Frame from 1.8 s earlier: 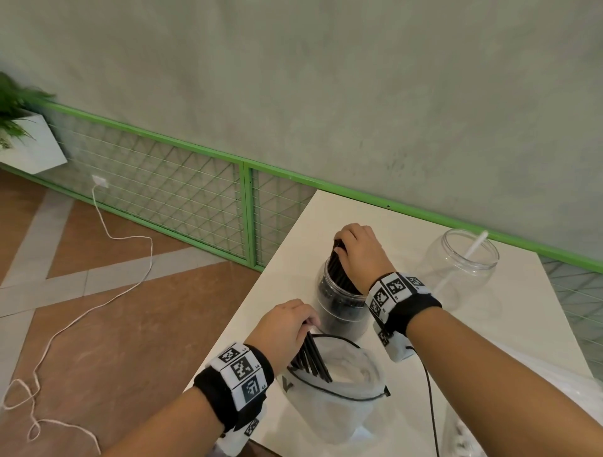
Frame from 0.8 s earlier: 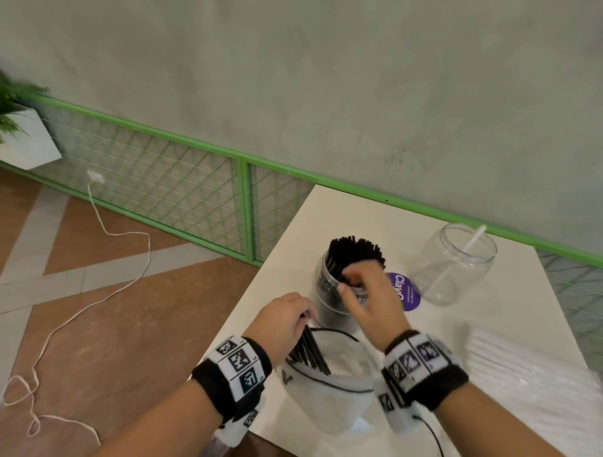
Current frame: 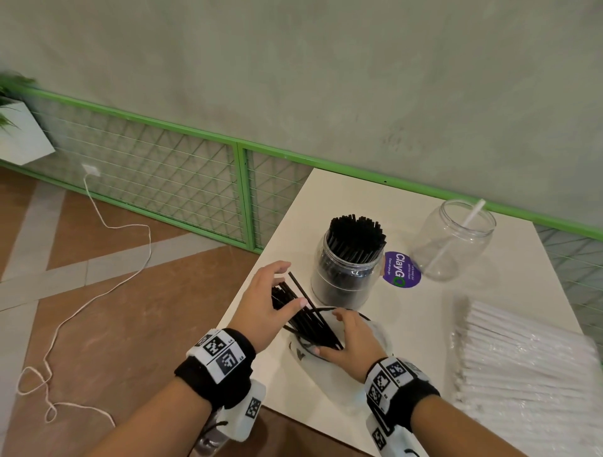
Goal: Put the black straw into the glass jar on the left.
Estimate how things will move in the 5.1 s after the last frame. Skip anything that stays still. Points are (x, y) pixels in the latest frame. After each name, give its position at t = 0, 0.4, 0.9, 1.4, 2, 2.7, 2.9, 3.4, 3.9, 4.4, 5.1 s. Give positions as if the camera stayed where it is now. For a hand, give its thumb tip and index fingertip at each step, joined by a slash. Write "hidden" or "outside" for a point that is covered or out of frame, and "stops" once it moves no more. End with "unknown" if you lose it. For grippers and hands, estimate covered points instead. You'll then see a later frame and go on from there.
bunch of black straws: (307, 320) (298, 322) (298, 325) (306, 306) (349, 288) (339, 312) (335, 311) (356, 299) (387, 218) (379, 199) (363, 228)
translucent pouch with black rim: (337, 366) (337, 366) (337, 366) (337, 366) (323, 337) (323, 341) (323, 342) (330, 347) (336, 339) stops
left hand: (303, 299)/(291, 264) (281, 289)/(271, 264) (307, 332)/(295, 319) (322, 302)/(321, 295) (282, 318)/(297, 304) (283, 321)/(297, 308) (283, 317)/(298, 307) (306, 324)/(306, 304) (319, 270)/(331, 249) (316, 269)/(336, 245) (315, 270)/(335, 245)
right hand: (312, 348)/(331, 314) (304, 349)/(318, 320) (311, 350)/(319, 331) (305, 332)/(306, 310) (325, 303)/(329, 306) (321, 303)/(325, 302) (317, 297)/(326, 291) (342, 276)/(341, 285) (382, 183)/(384, 192) (368, 168)/(365, 179) (377, 173)/(376, 168)

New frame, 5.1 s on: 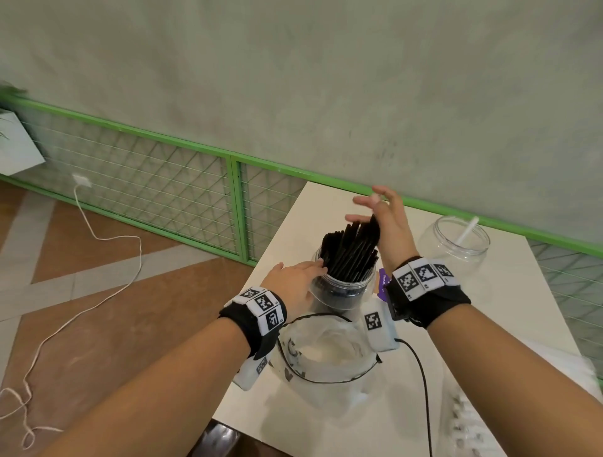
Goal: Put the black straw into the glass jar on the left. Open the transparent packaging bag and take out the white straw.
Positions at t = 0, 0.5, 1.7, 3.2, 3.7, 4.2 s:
bunch of black straws: (356, 251) (340, 262) hidden hidden hidden hidden
left hand: (307, 292)/(328, 265) (307, 295)/(327, 267) (309, 295)/(328, 266) (289, 313)/(301, 279) unknown
right hand: (369, 195)/(368, 189) (341, 247)/(332, 241) (325, 274)/(329, 238) (341, 258)/(365, 229) unknown

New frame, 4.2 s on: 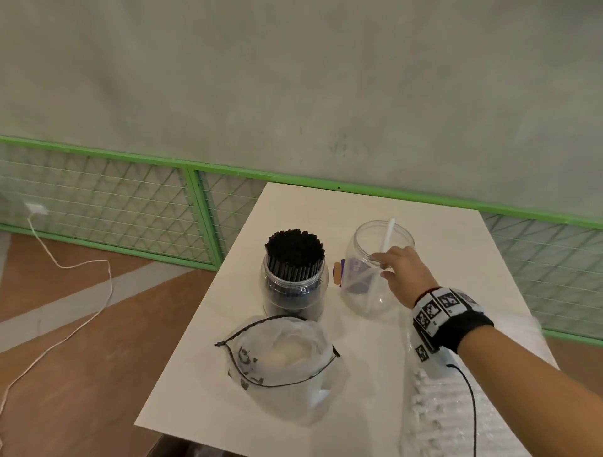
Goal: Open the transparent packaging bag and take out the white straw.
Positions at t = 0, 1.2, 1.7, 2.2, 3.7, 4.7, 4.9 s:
transparent zip bag of white straws: (458, 396) (458, 396) hidden hidden (483, 356) (505, 331) (533, 321)

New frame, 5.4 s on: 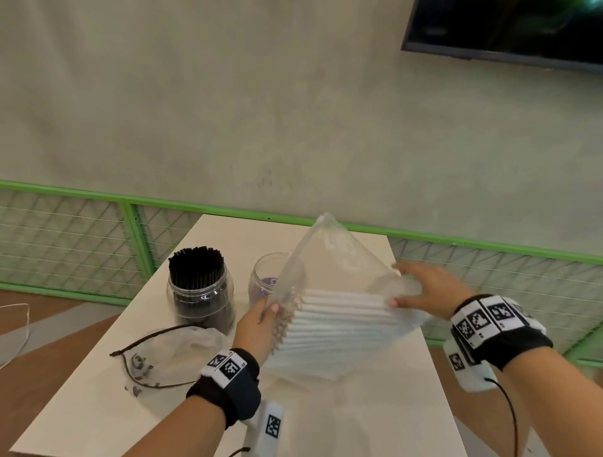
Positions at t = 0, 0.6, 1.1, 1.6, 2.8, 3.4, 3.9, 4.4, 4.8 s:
transparent zip bag of white straws: (337, 311) (333, 308) (331, 311) (333, 330) (331, 328) (334, 347) (332, 332) (334, 321) (306, 263)
left hand: (274, 302)/(283, 298) (272, 307)/(281, 305) (274, 308)/(279, 312) (274, 334)/(276, 326) (284, 339)/(285, 337) (281, 348)/(275, 356) (276, 334)/(277, 338) (278, 329)/(275, 337) (243, 228)/(243, 231)
right hand: (385, 301)/(392, 265) (408, 269)/(404, 274) (410, 274)/(401, 281) (404, 293)/(397, 295) (388, 303)/(393, 302) (397, 325)/(397, 310) (400, 299)/(407, 295) (408, 278)/(407, 279) (404, 262)/(403, 256)

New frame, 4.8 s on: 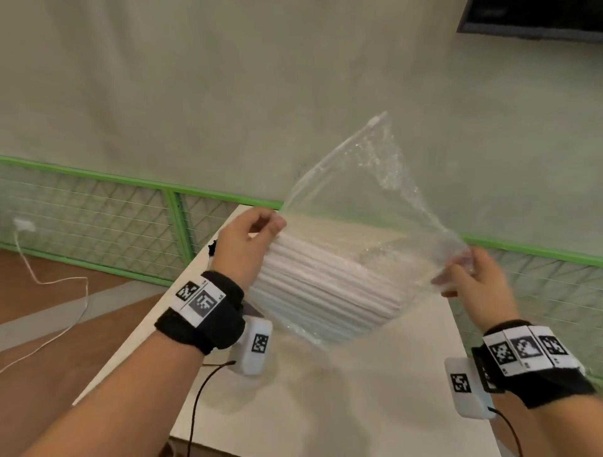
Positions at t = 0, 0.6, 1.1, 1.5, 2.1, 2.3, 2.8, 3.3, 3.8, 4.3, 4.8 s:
transparent zip bag of white straws: (344, 259) (258, 316) (245, 316) (234, 315) (228, 317) (224, 318) (219, 325) (216, 325) (206, 331) (217, 335) (207, 332)
left hand: (282, 221)/(283, 224) (245, 283)/(242, 285) (244, 296)/(230, 276) (204, 310)/(186, 301) (161, 307)/(175, 307) (164, 309)/(171, 312) (199, 321)/(196, 246) (215, 326)/(214, 273) (205, 298)/(218, 269) (222, 288)/(227, 286) (201, 275)/(202, 281)
right hand: (450, 265)/(448, 259) (341, 323)/(347, 291) (291, 290)/(284, 285) (280, 267)/(301, 291) (277, 342)/(280, 284) (266, 353)/(273, 290) (253, 378)/(267, 302) (206, 331)/(241, 274) (206, 336)/(238, 282) (205, 343)/(236, 280) (211, 332)/(229, 288)

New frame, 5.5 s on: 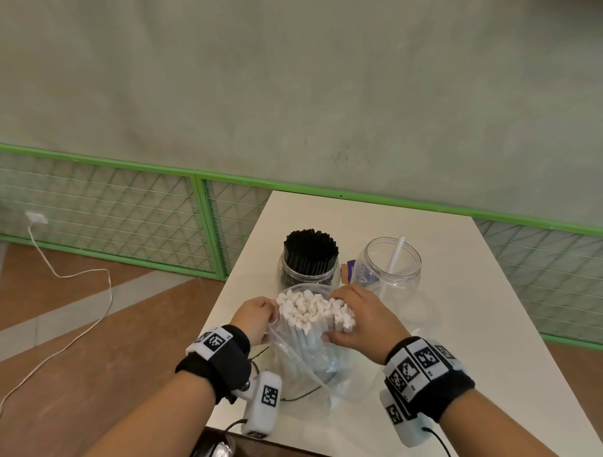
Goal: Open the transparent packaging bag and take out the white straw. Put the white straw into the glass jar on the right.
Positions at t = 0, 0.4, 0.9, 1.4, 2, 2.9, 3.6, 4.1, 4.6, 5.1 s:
transparent zip bag of white straws: (315, 339) (311, 337) (314, 330) (322, 336) (323, 340) (332, 331) (349, 325) stops
bunch of white wrapped straws: hidden (345, 316) (350, 309) (354, 305) (351, 306) (437, 260) (409, 245) (396, 266) (394, 256) (394, 256)
left hand: (269, 307)/(276, 316) (288, 288)/(278, 267) (301, 314)/(300, 274) (346, 317)/(349, 267) (348, 309)/(342, 273) (343, 298)/(339, 287) (350, 299)/(345, 288) (350, 297)/(348, 287) (352, 295)/(348, 285) (352, 293)/(351, 281)
right hand: (319, 337)/(325, 296) (329, 325)/(332, 302) (338, 299)/(345, 289) (342, 298)/(355, 262) (335, 317)/(353, 298) (432, 235)/(427, 236) (400, 223)/(403, 229) (406, 266)/(411, 255) (412, 221)/(408, 214) (383, 274)/(378, 262)

